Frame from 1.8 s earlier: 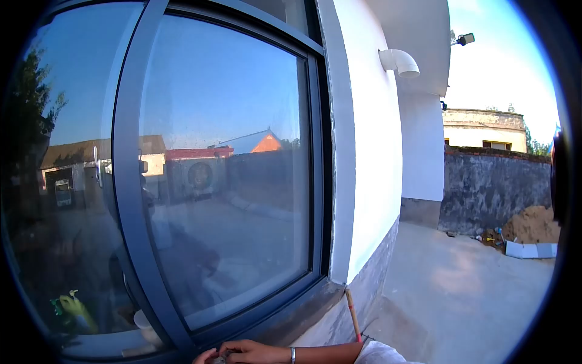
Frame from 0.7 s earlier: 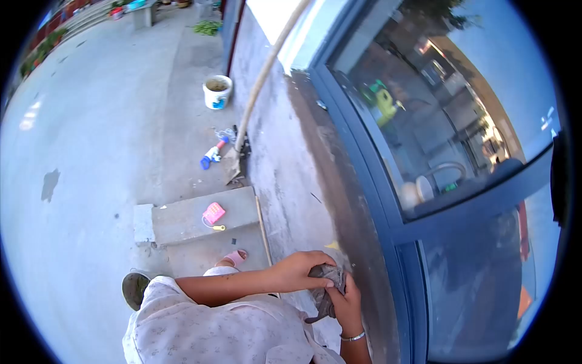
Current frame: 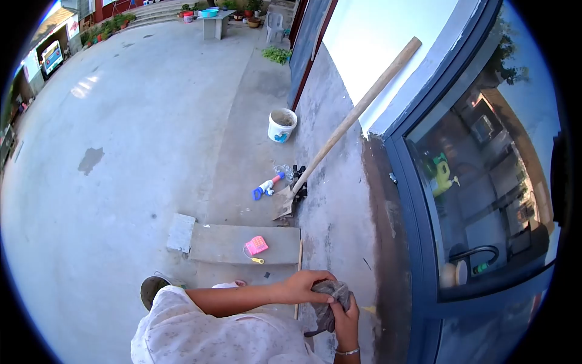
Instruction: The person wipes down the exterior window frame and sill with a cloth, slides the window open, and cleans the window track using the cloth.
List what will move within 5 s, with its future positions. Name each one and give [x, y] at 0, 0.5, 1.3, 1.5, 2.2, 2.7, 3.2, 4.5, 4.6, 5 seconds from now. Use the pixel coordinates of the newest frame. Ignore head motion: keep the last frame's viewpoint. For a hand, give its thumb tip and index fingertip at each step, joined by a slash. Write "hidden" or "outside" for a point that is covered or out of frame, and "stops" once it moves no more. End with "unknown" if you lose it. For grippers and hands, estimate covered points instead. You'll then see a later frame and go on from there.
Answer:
gray striped cloth: [330, 302] [307, 292] [356, 322] [362, 313] [388, 273] [445, 202] [394, 140] [372, 133] [367, 139] [374, 137]
small blue toy figure: [393, 177] [393, 177] [393, 177] [393, 177] [382, 178] [374, 179] [312, 186] [292, 185] [294, 184] [306, 170]
left hand: [332, 302]/[335, 286] [312, 289]/[315, 283] [363, 284]/[364, 292] [381, 220]/[383, 219] [392, 181]/[394, 178] [371, 179]/[371, 178] [309, 186]/[311, 186] [291, 180]/[293, 184] [293, 178]/[294, 180] [306, 163]/[309, 166]
right hand: [332, 299]/[334, 295] [307, 301]/[314, 291] [363, 327]/[366, 314] [372, 315]/[370, 304] [403, 273]/[398, 267] [436, 216]/[445, 201] [400, 151]/[401, 142] [373, 136]/[373, 128] [364, 143]/[364, 136] [376, 140]/[376, 131]

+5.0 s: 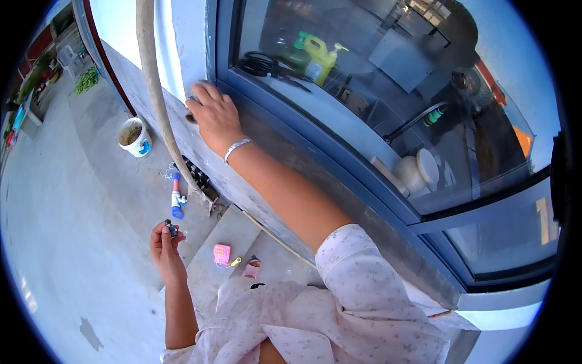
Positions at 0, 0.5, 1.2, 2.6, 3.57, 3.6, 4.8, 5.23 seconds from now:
gray striped cloth: [193, 115] [310, 175] [339, 196] [392, 240] [436, 279] [438, 281] [453, 295] [470, 305]
small blue toy figure: [171, 228] [212, 120] [227, 100] [241, 112] [241, 112] [241, 112] [241, 112] hidden
left hand: [163, 227]/[168, 223] [204, 120]/[207, 114] [226, 97]/[224, 95] [364, 227]/[368, 223] [414, 266]/[418, 264] [414, 266]/[419, 264] [423, 274]/[427, 267] [421, 275]/[426, 268]
right hand: [198, 114]/[189, 103] [317, 190]/[306, 175] [343, 214]/[337, 196] [392, 251]/[392, 238] [435, 286]/[436, 277] [437, 288]/[438, 279] [455, 299]/[457, 292] [469, 309]/[472, 305]

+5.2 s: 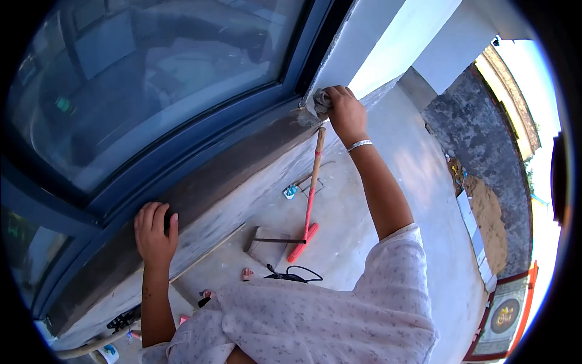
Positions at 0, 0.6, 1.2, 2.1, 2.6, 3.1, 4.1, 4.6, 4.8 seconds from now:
gray striped cloth: [320, 103] [310, 106] [307, 114] [321, 144] [263, 137] [298, 118] [190, 188] [182, 188] [134, 245]
right hand: [327, 106]/[324, 98] [318, 108]/[313, 98] [312, 114]/[309, 108] [319, 131]/[311, 130] [255, 155]/[258, 142] [294, 119]/[301, 113] [195, 198]/[185, 186] [183, 197]/[176, 185] [141, 260]/[126, 252]

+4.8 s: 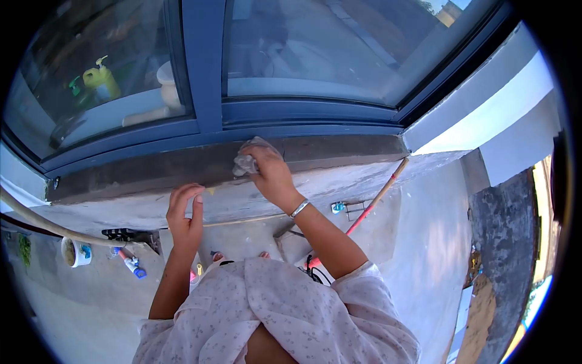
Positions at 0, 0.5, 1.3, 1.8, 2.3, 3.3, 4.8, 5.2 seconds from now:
gray striped cloth: [249, 158] [235, 164] [240, 158] [206, 140] [304, 160] [344, 198] [70, 224] [23, 171]
blue-framed sliding window panel: [100, 77] [100, 77] [100, 77] [100, 77] [95, 73] [150, 55] [111, 55] [111, 55]
left hand: [197, 197]/[200, 190] [172, 208]/[170, 198] [204, 208]/[202, 183] [145, 199]/[144, 187] [205, 133]/[196, 100] [328, 131]/[323, 95] [67, 219]/[68, 209] [27, 174]/[22, 171]
right hand: [245, 175]/[238, 160] [234, 176]/[228, 161] [229, 155]/[241, 128] [206, 152]/[194, 145] [304, 159]/[300, 142] [344, 194]/[346, 181] [109, 203]/[103, 189] [131, 190]/[123, 184]

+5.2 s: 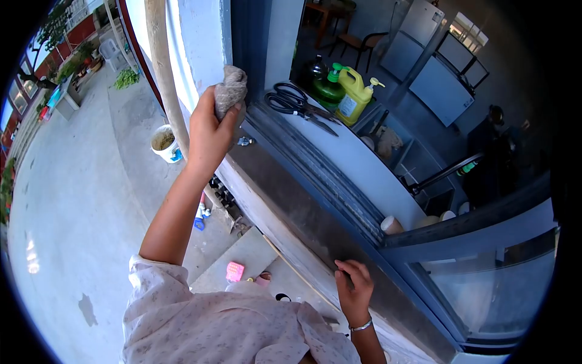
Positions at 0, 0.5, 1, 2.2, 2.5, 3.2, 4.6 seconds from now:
gray striped cloth: [231, 93] [235, 151] [209, 191] [233, 81] [261, 101] [320, 154] [263, 116]
black-handled scissors: [303, 114] [303, 114] [289, 108] [303, 114] stops
left hand: [236, 105]/[227, 88] [232, 141]/[226, 128] [200, 187]/[196, 172] [229, 101]/[225, 82] [276, 114]/[268, 108] [338, 171]/[329, 168] [273, 124]/[263, 122]
right hand: [337, 274]/[338, 264] [311, 170]/[312, 161] [289, 130]/[284, 125] [287, 252]/[281, 242] [299, 264]/[294, 254] [317, 276]/[315, 265] [326, 289]/[324, 280]

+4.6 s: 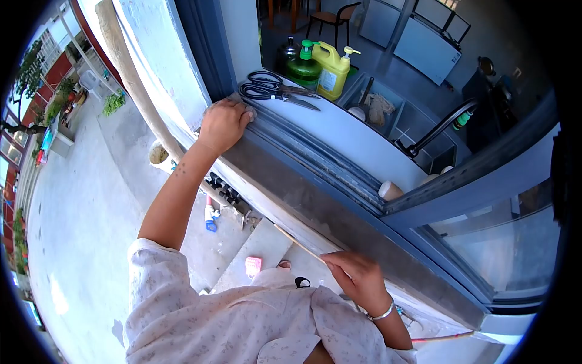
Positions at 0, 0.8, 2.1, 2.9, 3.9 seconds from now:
gray striped cloth: [238, 107] [348, 181] [224, 169] [237, 99] [329, 157]
left hand: [250, 113]/[240, 113] [361, 196]/[355, 188] [229, 152]/[227, 141] [239, 103]/[252, 90] [358, 172]/[369, 166]
right hand: [330, 267]/[325, 258] [333, 283]/[329, 274] [341, 268]/[337, 262] [340, 269]/[338, 261] [345, 272]/[342, 261]

